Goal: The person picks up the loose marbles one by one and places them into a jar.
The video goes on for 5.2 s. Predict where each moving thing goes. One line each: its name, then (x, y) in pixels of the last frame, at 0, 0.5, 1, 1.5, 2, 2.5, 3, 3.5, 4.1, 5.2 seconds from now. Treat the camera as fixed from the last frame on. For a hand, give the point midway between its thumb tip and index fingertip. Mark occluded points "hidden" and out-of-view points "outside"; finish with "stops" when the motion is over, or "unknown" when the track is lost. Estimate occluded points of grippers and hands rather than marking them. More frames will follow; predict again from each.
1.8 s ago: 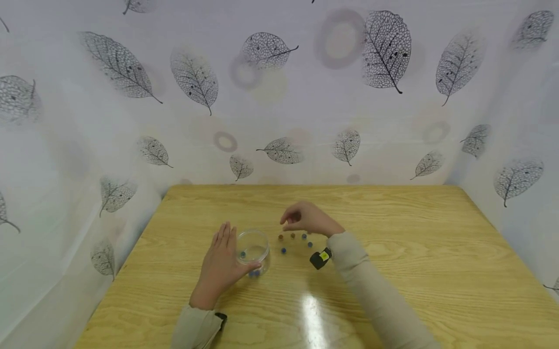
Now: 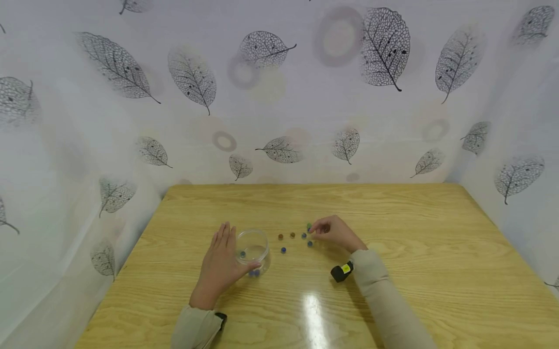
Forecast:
blue-green glass marble: (310, 243) (310, 243) (310, 243) (310, 243) (310, 243) (310, 243) (310, 243) (310, 242) (311, 237) (297, 217)
right hand: (311, 237) (309, 243) (309, 245) (308, 246) (308, 247) (307, 247) (308, 247) (308, 246) (310, 239) (296, 220)

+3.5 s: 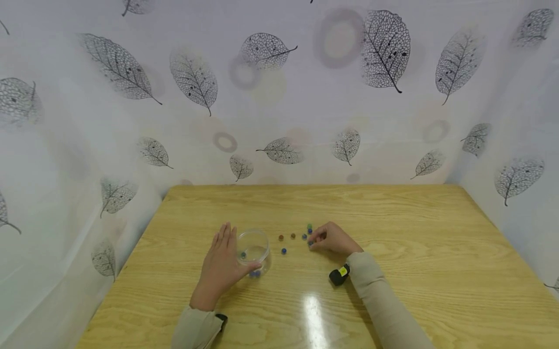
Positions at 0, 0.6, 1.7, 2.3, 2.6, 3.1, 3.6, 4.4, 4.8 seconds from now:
blue-green glass marble: (311, 243) (312, 238) (298, 219) (278, 222) (270, 226) (262, 234) (259, 236) (246, 252) (246, 252)
right hand: (308, 247) (311, 240) (297, 221) (277, 224) (270, 230) (263, 237) stops

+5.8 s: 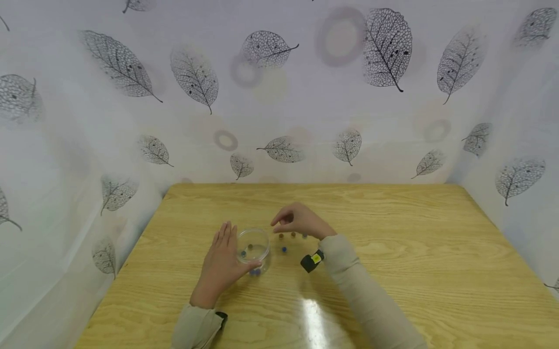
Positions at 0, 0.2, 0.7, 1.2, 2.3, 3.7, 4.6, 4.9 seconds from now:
right hand: (272, 229) (276, 227) (289, 222) (300, 222) (306, 229) (309, 234) stops

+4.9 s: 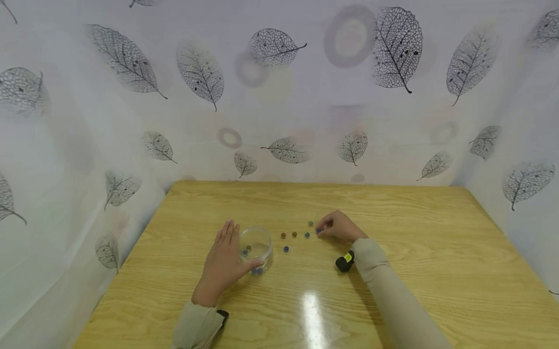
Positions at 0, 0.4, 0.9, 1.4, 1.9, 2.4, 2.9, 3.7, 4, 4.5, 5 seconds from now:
dark blue glass marble: (319, 230) (317, 226) (310, 222) (295, 222) (279, 226) (272, 228) (268, 232) (264, 234) (250, 247) stops
right hand: (317, 234) (316, 230) (309, 226) (293, 226) (277, 229) (270, 231) (266, 236) (262, 238) (263, 237) (268, 233) (279, 227)

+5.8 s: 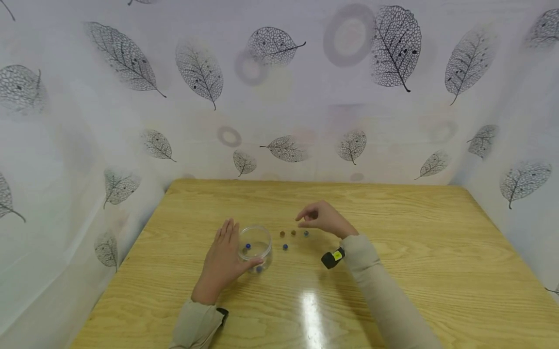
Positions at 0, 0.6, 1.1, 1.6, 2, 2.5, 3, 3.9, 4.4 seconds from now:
light blue glass marble: (306, 234) (306, 234) (306, 234) (306, 234) (306, 232) (306, 232) (306, 232) (309, 227) (307, 222)
right hand: (297, 224) (302, 229) (303, 232) (304, 235) (304, 235) (304, 235) (305, 236) (308, 232) (306, 226)

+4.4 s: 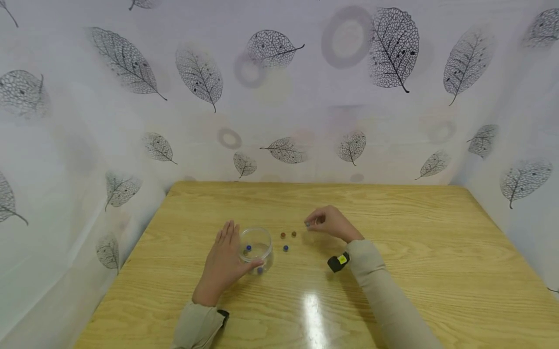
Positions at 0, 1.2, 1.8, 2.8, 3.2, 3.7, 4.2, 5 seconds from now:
light blue glass marble: (307, 223) (280, 224) (271, 229) (264, 231) (263, 232) (266, 247) (266, 247) hidden
right hand: (306, 227) (279, 227) (268, 233) (262, 235) (261, 236) (262, 235) (266, 232) (282, 233)

